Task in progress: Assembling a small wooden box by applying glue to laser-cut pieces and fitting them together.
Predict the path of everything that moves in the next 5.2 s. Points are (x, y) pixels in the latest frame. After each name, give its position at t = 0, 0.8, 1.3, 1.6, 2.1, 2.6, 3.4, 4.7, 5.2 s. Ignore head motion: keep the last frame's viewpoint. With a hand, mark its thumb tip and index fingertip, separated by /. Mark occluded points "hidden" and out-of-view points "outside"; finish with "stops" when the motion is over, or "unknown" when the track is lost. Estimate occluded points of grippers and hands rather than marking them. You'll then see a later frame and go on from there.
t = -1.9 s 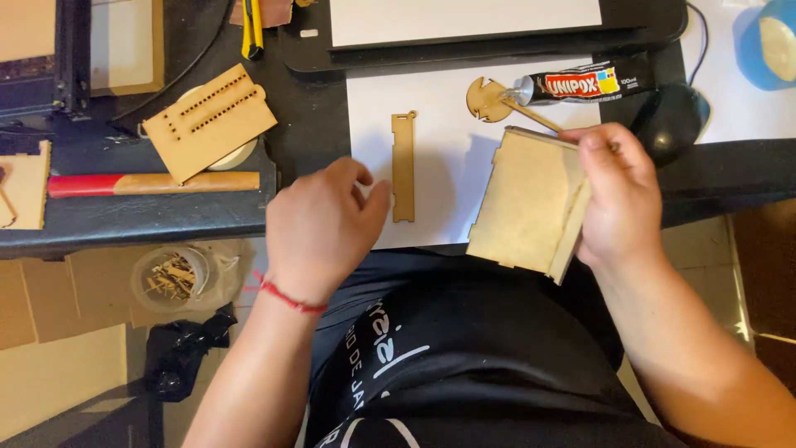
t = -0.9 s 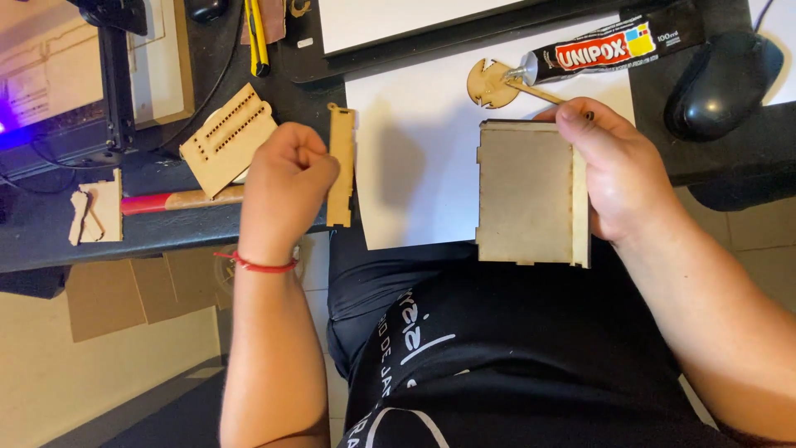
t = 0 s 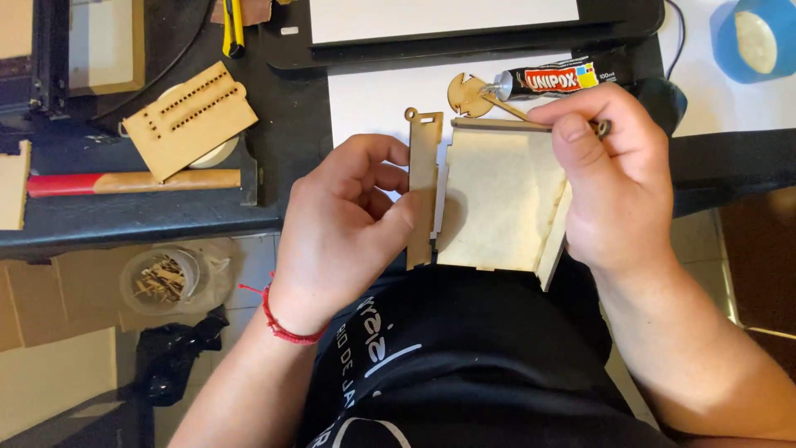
open wooden box assembly: (504, 199) (489, 215) (513, 268) (524, 289) (549, 303) (551, 283) (508, 234) (469, 234) (512, 257)
long wooden side strip with hinge loop: (423, 189) (427, 197) (449, 232) (467, 255) (495, 274) (497, 262) (461, 180) (432, 204) (499, 256)
left hand: (415, 198)/(411, 170) (415, 234)/(429, 166) (448, 255)/(443, 210) (464, 275)/(460, 231) (494, 295)/(486, 245) (501, 289)/(493, 217) (379, 257)/(416, 191) (499, 301)/(455, 260) (502, 333)/(523, 338)
right hand: (565, 117)/(540, 114) (554, 165)/(545, 154) (558, 314)/(556, 270) (581, 345)/(576, 296) (607, 351)/(591, 310) (623, 312)/(601, 270) (638, 190)/(592, 150) (583, 209)/(493, 192) (576, 292)/(468, 194)

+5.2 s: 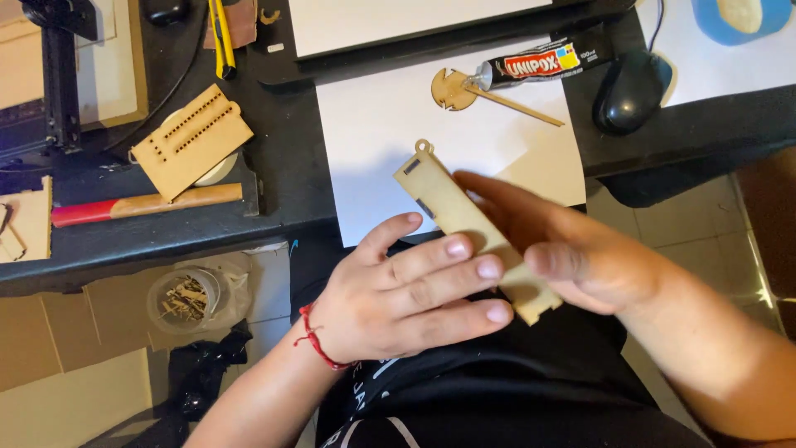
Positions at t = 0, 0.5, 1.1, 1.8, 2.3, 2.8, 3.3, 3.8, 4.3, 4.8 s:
open wooden box assembly: (488, 234) (404, 183) (399, 135) (422, 133) (436, 128) (438, 124) (416, 140) (388, 145) (395, 150) (386, 153)
long wooden side strip with hinge loop: (473, 233) (409, 201) (392, 129) (420, 126) (436, 123) (438, 119) (418, 146) (411, 177) (374, 188) (373, 192)
left hand: (490, 310)/(505, 310) (384, 208)/(378, 180) (398, 159)/(403, 136) (409, 151)/(412, 124) (437, 136)/(429, 101) (437, 136)/(429, 101) (403, 166)/(397, 151) (400, 183)/(386, 189) (384, 115)/(393, 118) (382, 119)/(385, 131)
right hand: (535, 255)/(444, 180) (444, 179)/(414, 111) (428, 137)/(420, 121) (435, 143)/(429, 104) (440, 141)/(439, 120) (441, 140)/(444, 126) (445, 164)/(448, 96) (443, 190)/(440, 168) (413, 182)/(413, 191) (408, 201)/(399, 184)

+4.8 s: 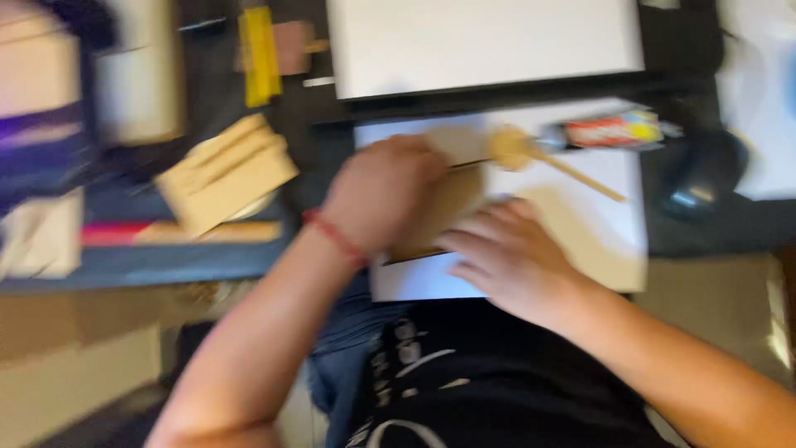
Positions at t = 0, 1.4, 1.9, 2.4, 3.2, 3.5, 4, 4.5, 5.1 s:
long wooden side strip with hinge loop: (417, 256) (430, 240) stops
short notched wooden piece: hidden (27, 226) (34, 221) (191, 191) (503, 131) stops
thin wooden glue stick: (578, 175) hidden hidden (566, 175) (561, 165) (560, 165) (549, 162) (544, 163) (563, 159)
left hand: (436, 174)/(437, 184) (35, 241)/(19, 234) (39, 242)/(26, 227) (88, 277)/(92, 228) (489, 159)/(497, 132) (498, 155)/(506, 122) (494, 159)/(508, 130) (484, 155)/(479, 150) (487, 158)/(484, 154)

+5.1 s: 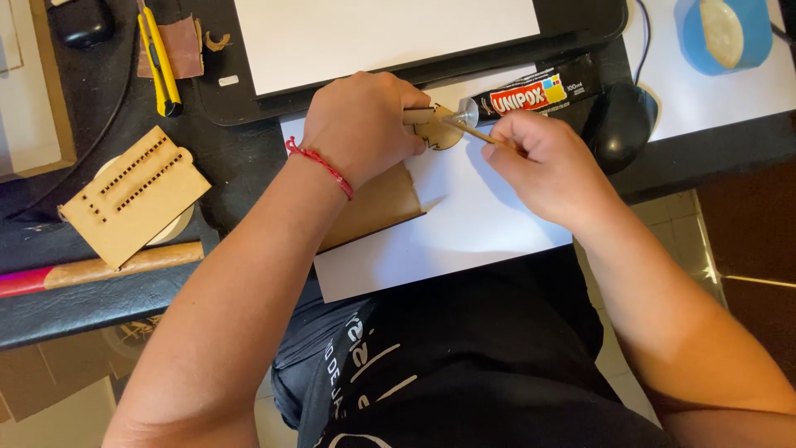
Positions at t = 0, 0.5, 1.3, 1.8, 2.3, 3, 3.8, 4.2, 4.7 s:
short notched wooden piece: (418, 116) (415, 116) (369, 167) (477, 276) (487, 304) (487, 311) (488, 306) (492, 309) (494, 305)
thin wooden glue stick: (479, 134) (531, 81) (567, 165) (592, 289) (554, 312) (555, 293) (561, 283) (564, 281) (573, 296)
left hand: (409, 145)/(406, 141) (417, 143)/(416, 104) (359, 186)/(367, 187) (465, 316)/(479, 271) (471, 344)/(474, 326) (469, 352)/(474, 332) (471, 347)/(477, 328) stops
right hand: (490, 148)/(503, 164) (557, 113)/(535, 142) (608, 188)/(592, 174) (603, 326)/(590, 290) (569, 323)/(574, 309) (585, 306)/(578, 291) (601, 304)/(590, 296) (599, 294)/(596, 284) (603, 297)/(608, 300)

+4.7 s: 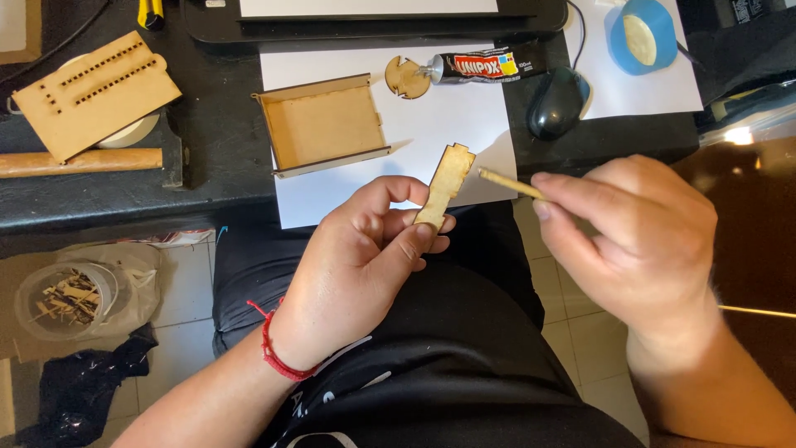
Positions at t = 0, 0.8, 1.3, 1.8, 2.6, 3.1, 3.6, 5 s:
short notched wooden piece: (445, 187) (452, 193) (454, 201) (444, 198) (445, 183) (444, 176) (426, 169) (418, 166)
thin wooden glue stick: (512, 184) (501, 186) (504, 189) (498, 214) (480, 225) (482, 213) (472, 227) (474, 212)
left hand: (426, 225)/(434, 212) (435, 234)/(436, 212) (434, 230)/(433, 224) (427, 224)/(425, 217) (430, 220)/(431, 215) (430, 216)/(426, 212) (422, 206)/(415, 201) (415, 205)/(411, 199)
right hand: (537, 186)/(539, 181) (521, 194)/(523, 185) (529, 197)/(525, 187) (527, 231)/(512, 213) (506, 217)/(505, 214) (509, 205)/(514, 220) (503, 221)/(510, 236) (513, 212)/(516, 216)

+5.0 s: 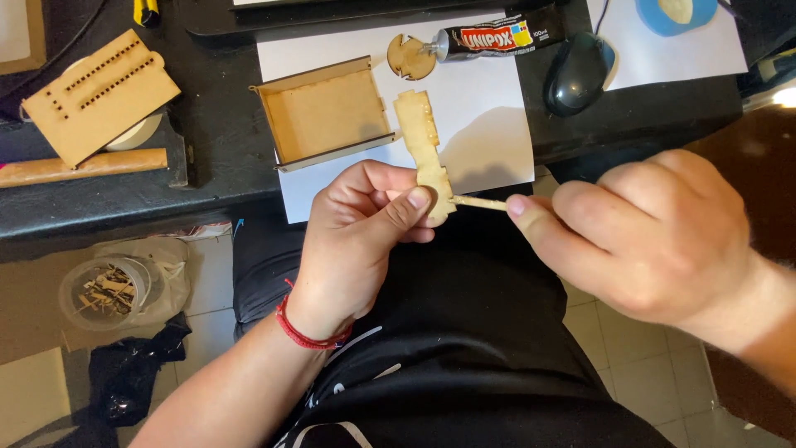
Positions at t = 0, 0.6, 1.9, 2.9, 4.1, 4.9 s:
short notched wooden piece: (424, 156) (433, 165) (403, 17) (412, 17) (409, 11) outside
thin wooden glue stick: (485, 203) (485, 209) (449, 76) (427, 66) (456, 73) hidden
left hand: (422, 197)/(418, 190) (431, 206)/(425, 200) (389, 45)/(392, 47) (382, 39)/(383, 40) (387, 40)/(382, 35) (407, 24)/(403, 32)
right hand: (528, 201)/(532, 206) (544, 191)/(518, 184) (475, 100)/(462, 86) (463, 87)/(443, 72) (487, 78)/(468, 69) outside

